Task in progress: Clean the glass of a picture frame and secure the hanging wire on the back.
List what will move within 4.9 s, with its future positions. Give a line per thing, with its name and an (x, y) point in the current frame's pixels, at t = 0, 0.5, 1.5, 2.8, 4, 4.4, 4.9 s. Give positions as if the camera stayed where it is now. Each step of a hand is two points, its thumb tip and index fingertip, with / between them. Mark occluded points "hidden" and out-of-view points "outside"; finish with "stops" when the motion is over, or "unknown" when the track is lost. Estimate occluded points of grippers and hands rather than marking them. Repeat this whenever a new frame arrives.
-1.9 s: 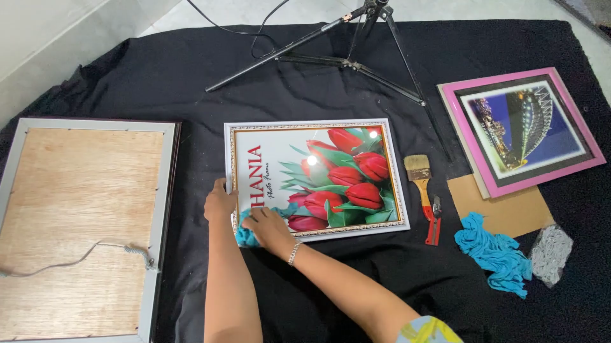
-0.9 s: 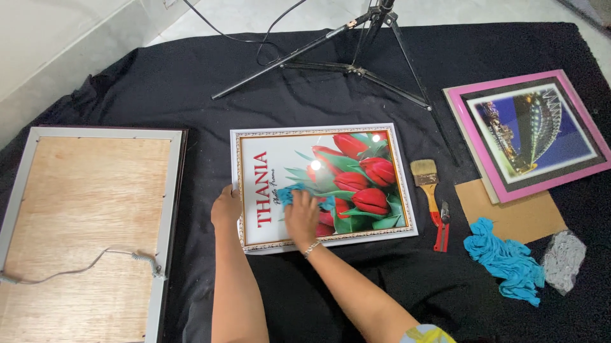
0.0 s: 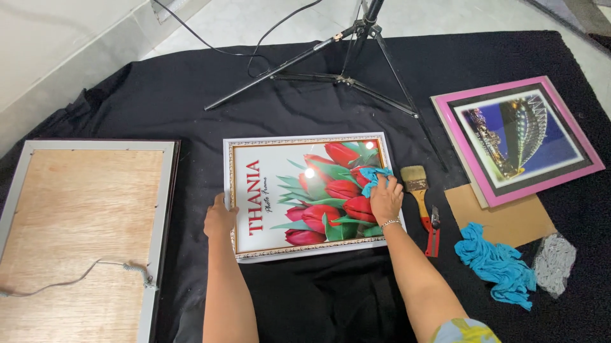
small blue wiping cloth: (373, 180) (275, 185) (367, 164) (335, 147) (395, 222) (372, 208) (273, 213)
left hand: (237, 209)/(223, 196) (231, 194)/(227, 198) (237, 207)/(225, 198) (233, 212)/(222, 199) (231, 213)/(221, 206) (232, 214)/(219, 206) (234, 223)/(230, 215)
right hand: (377, 187)/(379, 176) (274, 201)/(273, 186) (362, 175)/(365, 166) (342, 157)/(340, 148) (390, 232)/(396, 237) (377, 212)/(385, 202) (274, 224)/(270, 205)

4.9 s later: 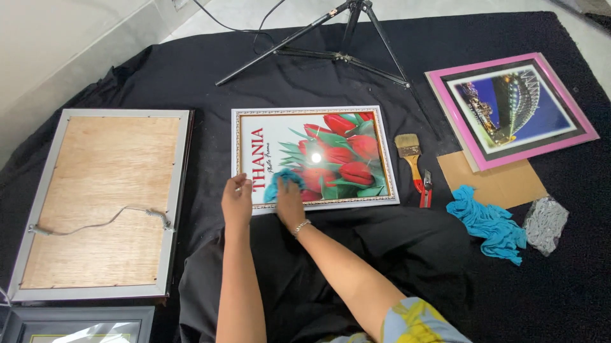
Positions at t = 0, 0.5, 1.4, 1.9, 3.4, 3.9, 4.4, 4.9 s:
small blue wiping cloth: (283, 184) (294, 196) (277, 189) (269, 195) (366, 153) (254, 175) (285, 151) (327, 139)
left hand: (247, 181)/(243, 176) (230, 181)/(224, 180) (227, 179)/(220, 181) (230, 183)/(219, 187) (215, 173)/(221, 184) (217, 176)/(219, 189) (207, 171)/(222, 180) (207, 165)/(222, 178)
right hand: (283, 194)/(280, 177) (298, 198)/(295, 192) (281, 196)/(281, 182) (273, 200)/(270, 196) (366, 167)/(369, 152) (253, 191)/(252, 175) (292, 160)/(284, 150) (321, 149)/(321, 138)

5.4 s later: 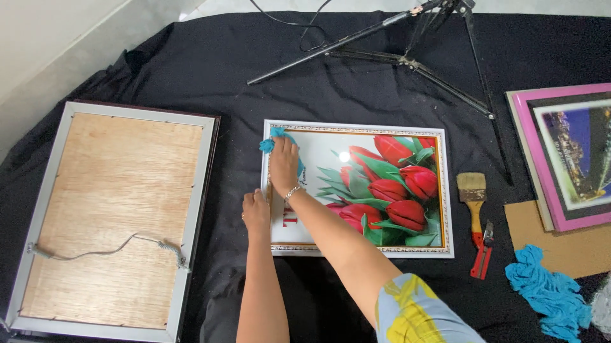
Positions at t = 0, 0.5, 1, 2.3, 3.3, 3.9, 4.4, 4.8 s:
small blue wiping cloth: (277, 143) (341, 140) (422, 142) (413, 144) (378, 162) (350, 229) (337, 148) (296, 207)
left hand: (255, 190)/(255, 194) (268, 201)/(257, 196) (270, 204)/(259, 199) (270, 207)/(259, 199) (273, 205)/(263, 200) (274, 206)/(263, 198) (275, 207)/(265, 192) (273, 196)/(266, 191)
right hand: (279, 146)/(274, 140) (347, 146)/(340, 137) (416, 152)/(426, 141) (410, 147)/(423, 139) (386, 166)/(380, 158) (350, 253)/(341, 238) (345, 156)/(342, 147) (304, 222)/(302, 211)

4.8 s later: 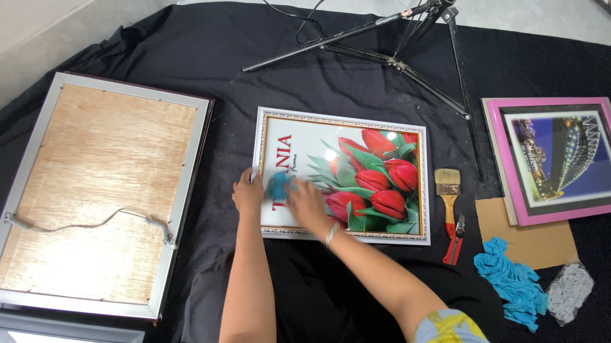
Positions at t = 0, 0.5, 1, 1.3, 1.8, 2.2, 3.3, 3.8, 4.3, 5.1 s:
small blue wiping cloth: (279, 187) (265, 167) (280, 123) (382, 135) (330, 141) (313, 164) (280, 196) (396, 195) (265, 204) (380, 206)
left hand: (257, 175)/(251, 171) (246, 164)/(247, 170) (259, 179)/(250, 169) (257, 177)/(248, 169) (259, 178)/(251, 169) (254, 181)/(249, 171) (247, 166)/(242, 172) (247, 174)/(243, 183) (246, 173)/(243, 181) (235, 172)/(239, 182)
right hand: (287, 201)/(284, 191) (275, 174)/(269, 166) (291, 132)/(287, 122) (385, 148)/(387, 135) (321, 154)/(331, 139) (317, 176)/(315, 162) (289, 206)/(283, 195) (392, 207)/(396, 201) (250, 219)/(257, 211) (375, 211)/(382, 208)

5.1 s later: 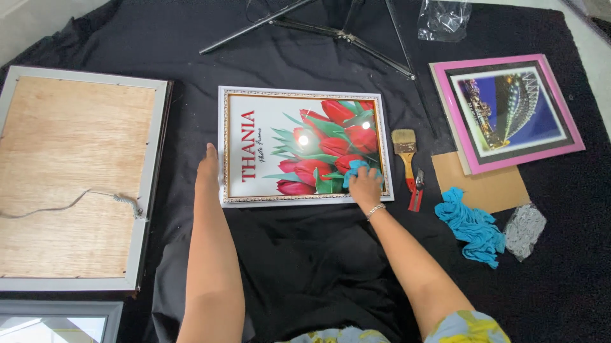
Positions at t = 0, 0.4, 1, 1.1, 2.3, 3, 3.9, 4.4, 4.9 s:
small blue wiping cloth: (357, 172) (246, 181) (222, 138) (221, 127) (360, 97) (381, 129) (368, 190) (279, 192) (221, 185)
left hand: (213, 142)/(219, 157) (199, 145)/(220, 160) (180, 146)/(215, 160) (182, 145)/(215, 158) (228, 164)/(213, 167) (234, 165)/(219, 166) (233, 170)/(216, 179) (214, 157)/(218, 178) (179, 152)/(185, 161)
right hand: (353, 177)/(360, 174) (248, 198)/(244, 186) (225, 145)/(224, 143) (223, 132)/(222, 131) (367, 102)/(368, 98) (386, 131)/(389, 129) (374, 184)/(374, 192) (265, 194)/(264, 197) (223, 202)/(218, 198)

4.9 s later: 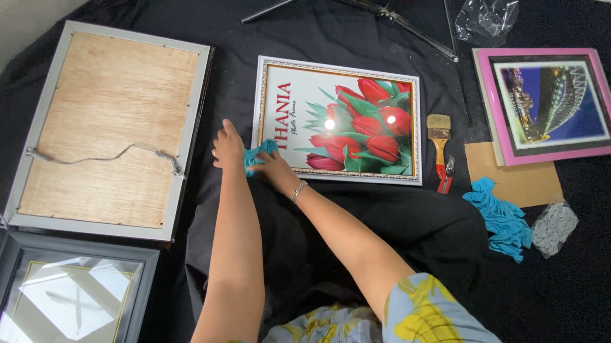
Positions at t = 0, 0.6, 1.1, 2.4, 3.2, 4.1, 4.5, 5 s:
small blue wiping cloth: (258, 156) (429, 165) (399, 151) (302, 148) (278, 137) (373, 130) (255, 121) (273, 94)
left hand: (223, 120)/(225, 131) (280, 129)/(269, 123) (310, 201)/(304, 191) (248, 155)/(232, 139) (234, 140)/(238, 151) (243, 158)/(237, 150) (244, 162)/(239, 152) (240, 160)/(234, 154)
right hand: (258, 173)/(253, 168) (422, 161)/(420, 156) (408, 146)/(413, 138) (304, 163)/(297, 146) (275, 156)/(271, 134) (354, 137)/(363, 125) (253, 135)/(250, 122) (272, 110)/(266, 96)

